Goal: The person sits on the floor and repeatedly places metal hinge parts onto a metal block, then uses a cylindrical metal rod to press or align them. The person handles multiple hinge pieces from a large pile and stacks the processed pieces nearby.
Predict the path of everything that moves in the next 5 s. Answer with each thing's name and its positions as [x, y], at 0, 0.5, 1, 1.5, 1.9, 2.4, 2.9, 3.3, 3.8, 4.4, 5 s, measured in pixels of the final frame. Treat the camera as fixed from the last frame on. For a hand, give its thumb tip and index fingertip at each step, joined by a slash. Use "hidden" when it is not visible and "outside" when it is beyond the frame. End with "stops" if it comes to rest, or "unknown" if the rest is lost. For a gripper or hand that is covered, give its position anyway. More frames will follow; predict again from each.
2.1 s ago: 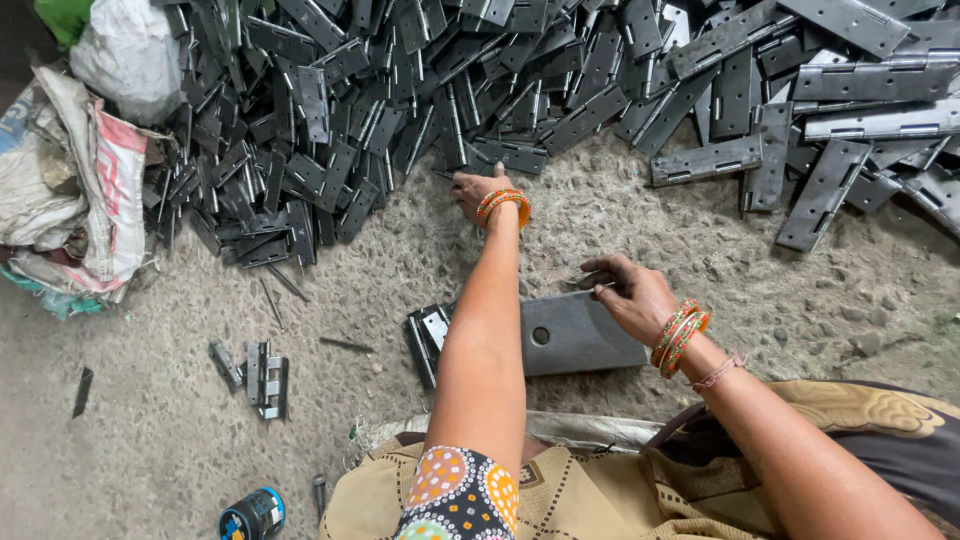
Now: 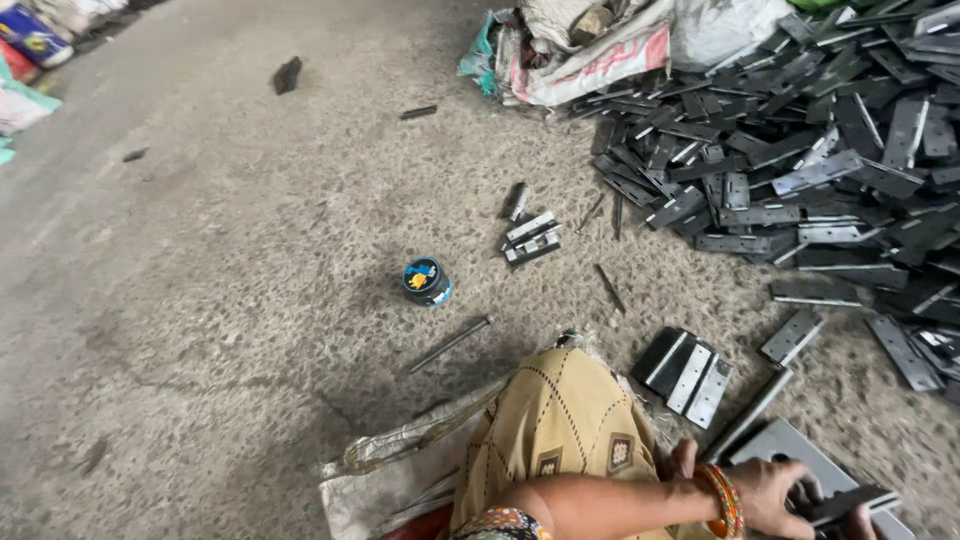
plain cylindrical metal rod: [749, 415] [749, 415] [749, 415] [749, 415] [749, 415] [770, 424] [762, 417] [797, 411] [863, 509] [876, 479] [837, 504]
dark metal hinge: [847, 505] outside outside outside outside [853, 508] [866, 516] [863, 517] [869, 518] [865, 532] outside
left hand: [812, 531]/[806, 491] outside outside [829, 531]/[837, 508] [827, 521]/[817, 508] [725, 471]/[733, 443] [734, 450]/[726, 435] [768, 431]/[752, 443] [804, 522]/[782, 505] [815, 497]/[789, 491] [780, 515]/[756, 505]
right hand: [868, 506]/[849, 500] outside outside outside outside [843, 536]/[864, 521] outside outside outside outside outside

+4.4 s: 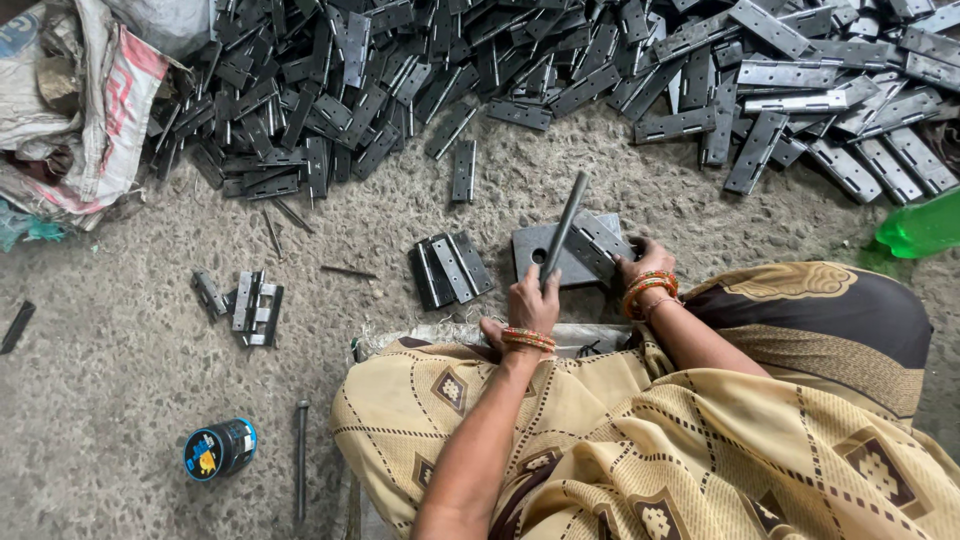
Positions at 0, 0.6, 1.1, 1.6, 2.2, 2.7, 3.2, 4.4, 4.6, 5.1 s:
plain cylindrical metal rod: [561, 233] [564, 270] [557, 268] [545, 263] [533, 218] [587, 230] [519, 137] [568, 236] [485, 230] [359, 340]
dark metal hinge: [598, 247] [608, 240] [607, 239] [582, 256] [588, 229] [598, 240] [591, 240] [592, 249] [586, 244] [520, 248]
left hand: [557, 270]/[547, 279] [555, 304]/[543, 310] [557, 290]/[552, 302] [548, 284]/[540, 300] [532, 266]/[527, 270] [571, 268]/[560, 250] [514, 251]/[492, 220] [547, 279]/[541, 280] [462, 268]/[458, 274] [344, 377]/[340, 369]
right hand: [617, 257]/[634, 238] [629, 256]/[654, 246] [585, 250]/[599, 236] [502, 244]/[509, 229] [591, 226]/[590, 209] [598, 237]/[594, 225] [594, 237]/[591, 220] [601, 242]/[602, 228] [599, 232]/[600, 218] [530, 222]/[535, 210]

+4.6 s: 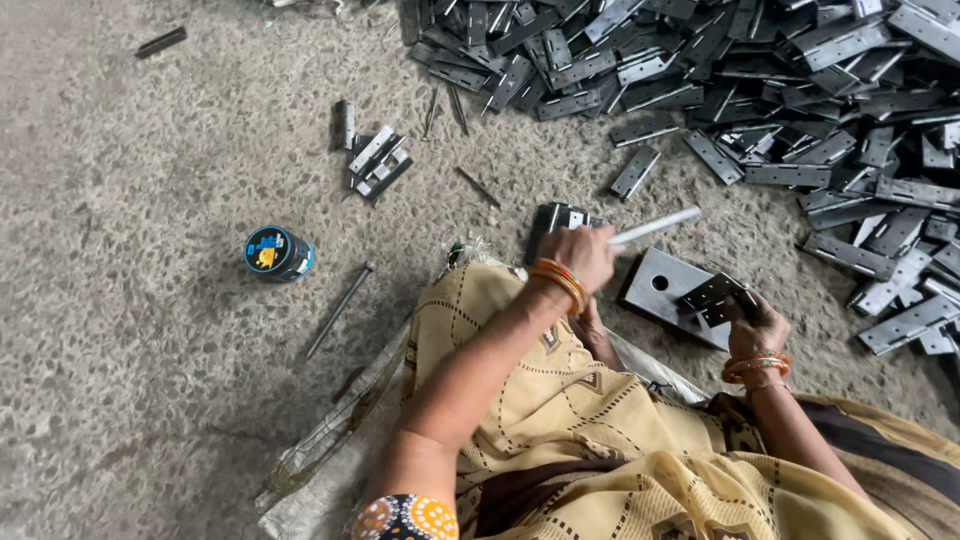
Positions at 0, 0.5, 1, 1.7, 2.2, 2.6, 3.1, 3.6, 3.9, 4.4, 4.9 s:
plain cylindrical metal rod: [648, 229] [444, 253] [453, 287] [453, 287] hidden hidden hidden hidden hidden hidden hidden
long metal bolt with head: [341, 309] [341, 309] [341, 309] [423, 248] [642, 239] [626, 236] [640, 222] [698, 234] [706, 254] stops
dark metal hinge: [715, 300] [660, 266] [592, 256] [589, 244] stops
dark metal hinge: [634, 171] [634, 171] [634, 171] [634, 171] [634, 171] [634, 171] [634, 171] [634, 171] [649, 170] [641, 171] [679, 157]
left hand: [622, 245]/[611, 248] [420, 273]/[420, 265] [368, 298]/[364, 297] [400, 267]/[391, 258] [581, 243]/[587, 235] [561, 239]/[574, 233] [580, 244]/[580, 233] [619, 263]/[619, 242] [633, 200]/[624, 177] [627, 196]/[617, 184] [659, 174]/[657, 176]
right hand: [730, 298]/[738, 288] [682, 250]/[689, 244] [614, 240]/[617, 226] [842, 310]/[844, 297] [798, 307]/[797, 296] [777, 310]/[782, 299] [775, 297]/[776, 288] [768, 279]/[771, 271] [771, 273]/[773, 262] [762, 269]/[763, 259] [742, 273]/[742, 264]

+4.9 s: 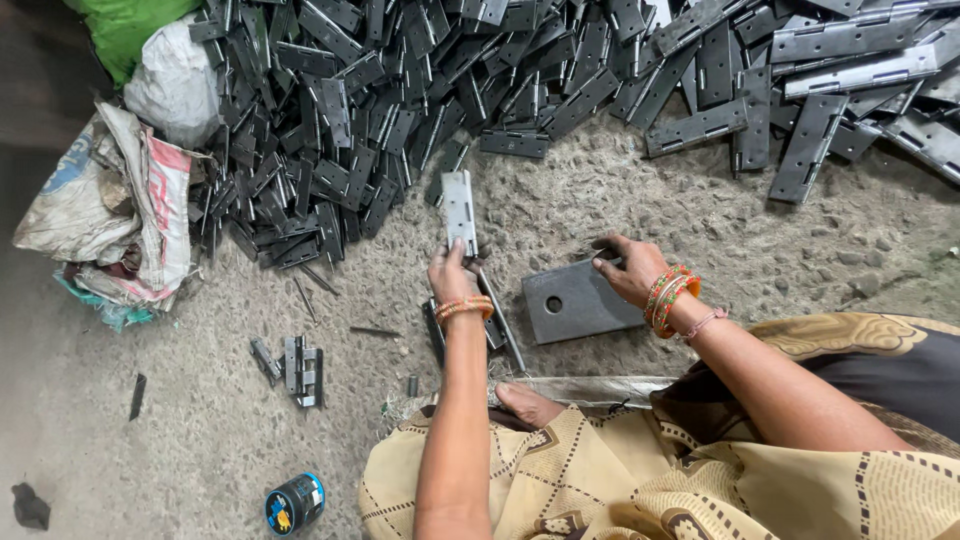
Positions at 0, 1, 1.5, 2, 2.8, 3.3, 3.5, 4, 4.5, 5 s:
long metal bolt with head: [501, 320] [501, 320] [501, 320] [501, 320] [502, 314] [502, 307] [505, 301] [501, 299] [500, 344] [567, 309]
dark metal hinge: [459, 213] [583, 277] [568, 301] [607, 296] [618, 284] [615, 290] [616, 287] [612, 283] [612, 283] [608, 293]
left hand: [457, 241]/[462, 237] [585, 312]/[576, 310] [563, 326]/[556, 311] [571, 334]/[569, 327] [540, 346]/[513, 323] [528, 333]/[511, 320] [542, 328]/[517, 315] [519, 297]/[521, 309] [533, 330]/[536, 321] [574, 326]/[578, 335]
right hand: [597, 264]/[598, 247] [571, 283]/[589, 273] [566, 302]/[571, 280] [599, 295]/[625, 277] [630, 302]/[628, 274] [634, 307]/[644, 288] [634, 300]/[644, 281] [635, 290]/[640, 279] stops

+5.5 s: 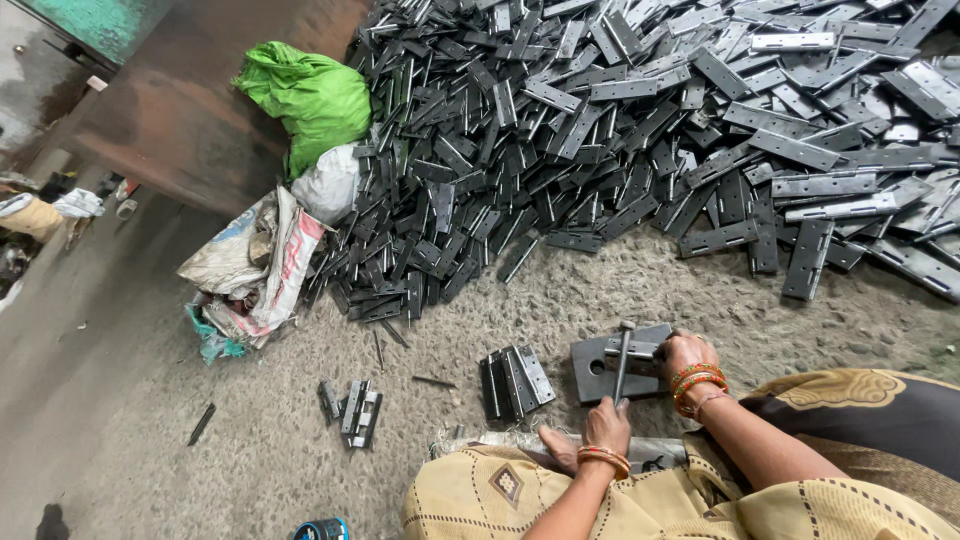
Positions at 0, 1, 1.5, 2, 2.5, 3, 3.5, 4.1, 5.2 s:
long metal bolt with head: [621, 368] [621, 361] [629, 367] [630, 372] [585, 351] [619, 386] [617, 353] [621, 378] [619, 381]
dark metal hinge: [634, 357] [636, 354] [647, 346] [651, 349] [657, 349] [664, 354] [666, 346] [660, 369] [658, 334]
left hand: [625, 398]/[614, 410] [621, 392]/[614, 408] [630, 402]/[617, 411] [627, 395]/[613, 406] [582, 380]/[583, 387] [606, 414]/[599, 426] [611, 391]/[606, 403] [612, 410]/[599, 420] [603, 415]/[598, 421]
right hand: [662, 359]/[658, 352] [663, 359]/[663, 341] [658, 367]/[681, 341] [658, 371]/[685, 349] [666, 364]/[691, 356] [664, 363]/[695, 362] [668, 361]/[696, 355] [650, 375]/[674, 376] [652, 342]/[661, 321]

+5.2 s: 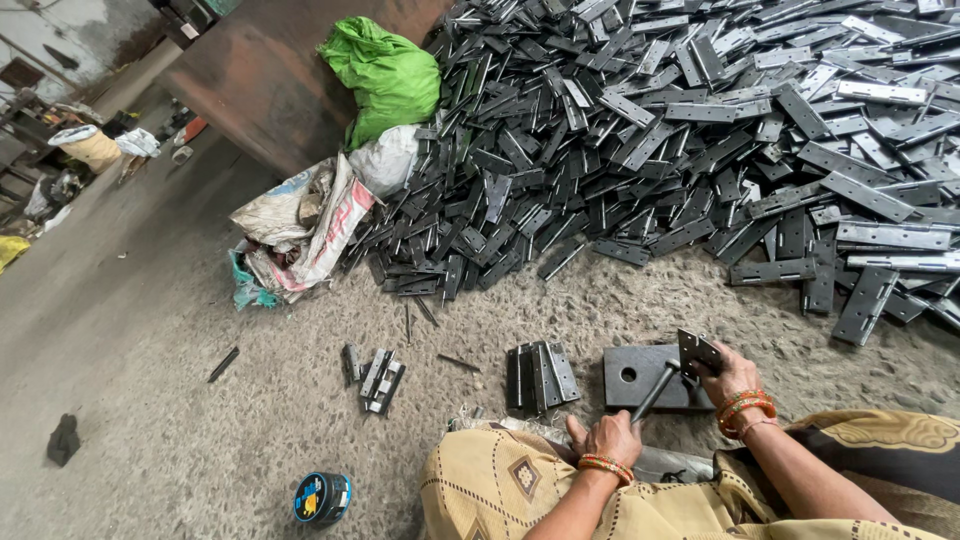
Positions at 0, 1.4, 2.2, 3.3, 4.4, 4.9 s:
long metal bolt with head: [653, 396] [682, 407] [682, 407] [648, 377] [646, 313] [673, 325]
left hand: [635, 424]/[628, 431] [712, 237]/[700, 181] [635, 320]/[623, 304] [638, 405]/[633, 400] [660, 353]/[653, 325] [661, 364]/[660, 353]
right hand: [692, 363]/[704, 345] [701, 362]/[700, 336] [691, 367]/[690, 347] [691, 361]/[691, 345] [688, 364]/[688, 350] [692, 367]/[686, 352]

